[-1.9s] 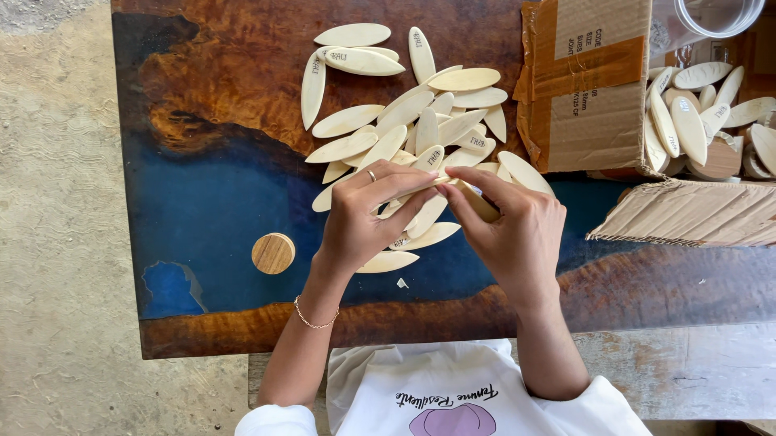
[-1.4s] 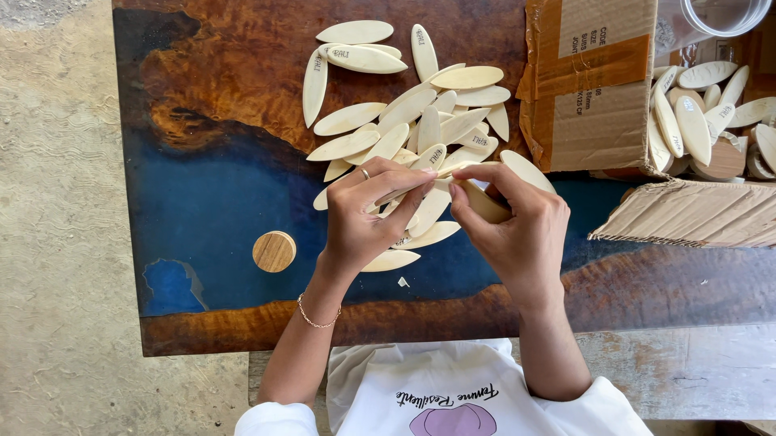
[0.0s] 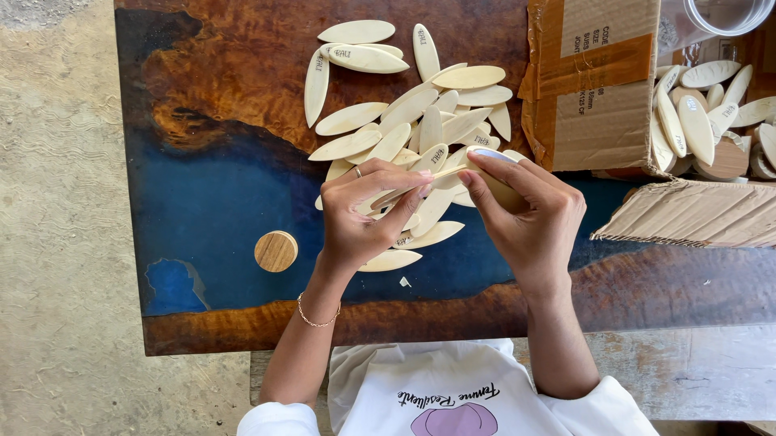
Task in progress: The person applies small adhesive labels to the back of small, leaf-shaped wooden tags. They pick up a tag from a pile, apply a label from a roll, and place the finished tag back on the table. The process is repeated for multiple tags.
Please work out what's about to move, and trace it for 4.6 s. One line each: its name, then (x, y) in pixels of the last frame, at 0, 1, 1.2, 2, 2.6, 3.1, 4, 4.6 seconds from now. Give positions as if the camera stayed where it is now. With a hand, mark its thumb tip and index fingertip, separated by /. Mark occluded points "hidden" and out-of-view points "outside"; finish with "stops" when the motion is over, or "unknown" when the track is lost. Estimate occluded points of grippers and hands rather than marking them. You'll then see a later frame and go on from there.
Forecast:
leaf-shaped wooden tag: (420, 184) (418, 184) (421, 185) (421, 184) (422, 185) (425, 189) (426, 189) (413, 199)
left hand: (428, 182)/(430, 181) (426, 180)/(426, 183) (429, 182)/(429, 186) (429, 183)/(428, 189) (429, 186)/(431, 192) (441, 188)/(448, 174) (441, 185)/(450, 178) (444, 189)/(446, 181)
right hand: (462, 168)/(466, 153) (464, 170)/(466, 154) (464, 169)/(466, 153) (466, 168)/(464, 159) (467, 168)/(466, 161) (460, 182)/(457, 173) (459, 181)/(455, 170) (457, 182)/(449, 172)

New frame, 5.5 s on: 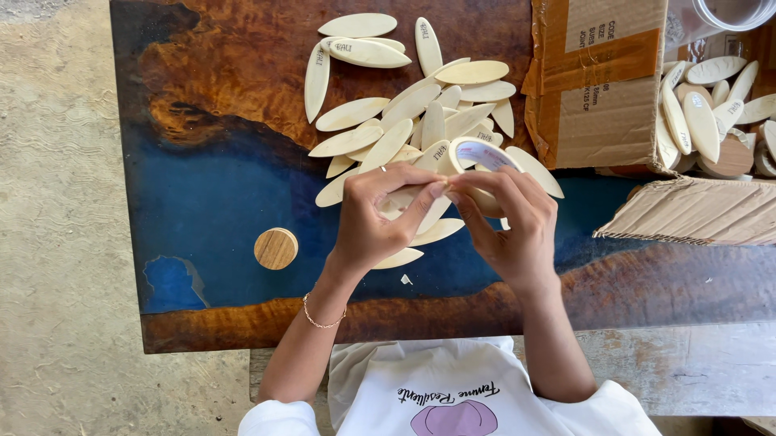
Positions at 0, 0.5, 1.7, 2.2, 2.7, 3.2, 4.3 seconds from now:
masking tape roll: (486, 173) (487, 188) (475, 220) (496, 196) (506, 197) (506, 198) (475, 254)
leaf-shaped wooden tag: (410, 197) (414, 196) (420, 174) (435, 186) (421, 173) (413, 175) (428, 183)
left hand: (442, 182)/(448, 181) (450, 176)/(452, 172) (433, 159)/(442, 160) (449, 205)/(449, 158) (423, 171)/(437, 169) (406, 164)/(438, 167) (441, 180)/(454, 196)
right hand: (451, 182)/(447, 177) (452, 185)/(453, 180) (438, 219)/(433, 223) (469, 182)/(482, 176) (459, 201)/(458, 203) (516, 200)/(519, 187) (462, 169)/(463, 142)

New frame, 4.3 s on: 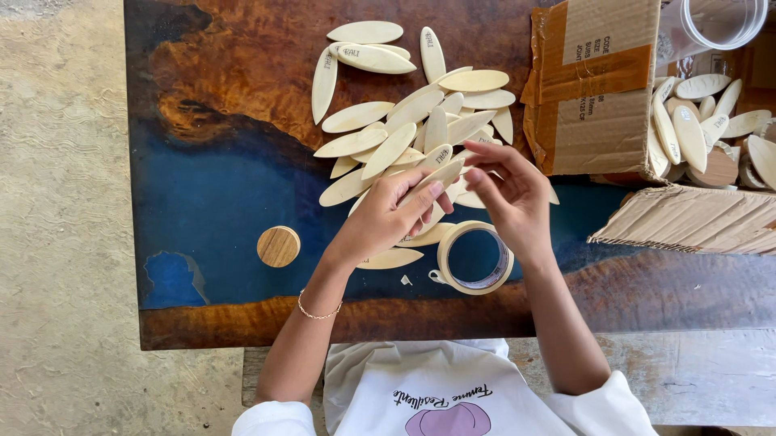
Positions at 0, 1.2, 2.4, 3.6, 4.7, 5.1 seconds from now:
leaf-shaped wooden tag: (434, 184) (436, 194) (435, 195) (437, 192) (446, 196) (451, 195)
left hand: (446, 181)/(458, 197) (444, 196)/(459, 199) (441, 192)/(454, 199) (445, 193)/(450, 195) (455, 195)/(462, 194) (460, 194)/(474, 188)
right hand: (466, 172)/(467, 147) (473, 173)/(455, 168) (469, 187)/(466, 180) (460, 176)/(464, 172) (484, 172)/(475, 177) (496, 170)/(494, 173)

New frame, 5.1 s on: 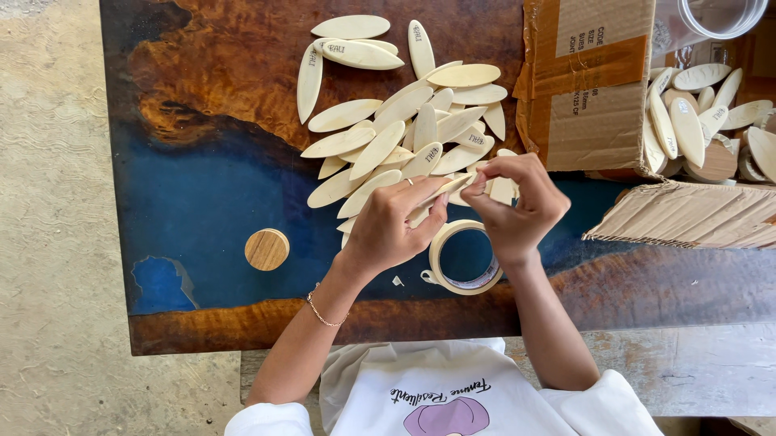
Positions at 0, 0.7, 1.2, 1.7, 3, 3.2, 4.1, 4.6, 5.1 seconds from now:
leaf-shaped wooden tag: (439, 196) (436, 187) (432, 203) (427, 208) (430, 226) (427, 229) (425, 208) (431, 207) (435, 199)
left hand: (448, 195)/(462, 188) (436, 188)/(453, 167) (442, 194)/(455, 187) (439, 188)/(444, 176) (436, 194)/(438, 191) (439, 201)/(441, 199) (428, 177)/(431, 171) (433, 177)/(432, 171) (435, 176)/(439, 166)
right hand: (484, 169)/(482, 173) (462, 166)/(464, 167) (469, 171)/(456, 184) (453, 184)/(452, 181) (437, 194)/(450, 195) (440, 195)/(449, 199) (450, 184)/(441, 176) (450, 191)/(440, 174) (426, 204)/(444, 184)

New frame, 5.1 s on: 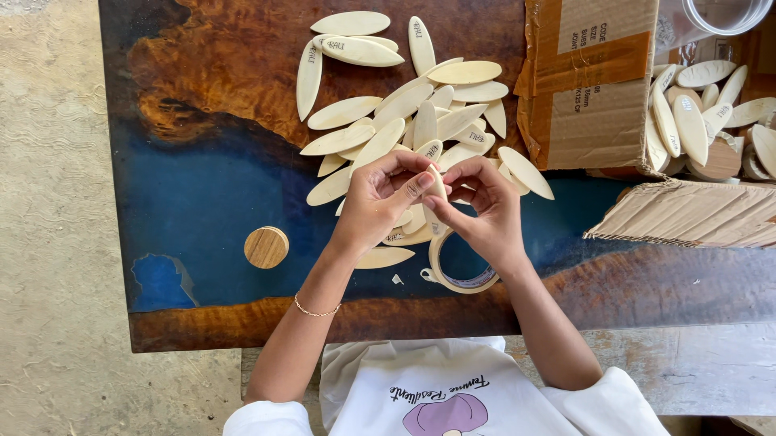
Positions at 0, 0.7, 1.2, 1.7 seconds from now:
left hand: (435, 173)/(439, 163) (426, 173)/(431, 161) (427, 175)/(431, 164) (420, 173)/(424, 174)
right hand: (426, 202)/(444, 182) (438, 188)/(442, 176) stops

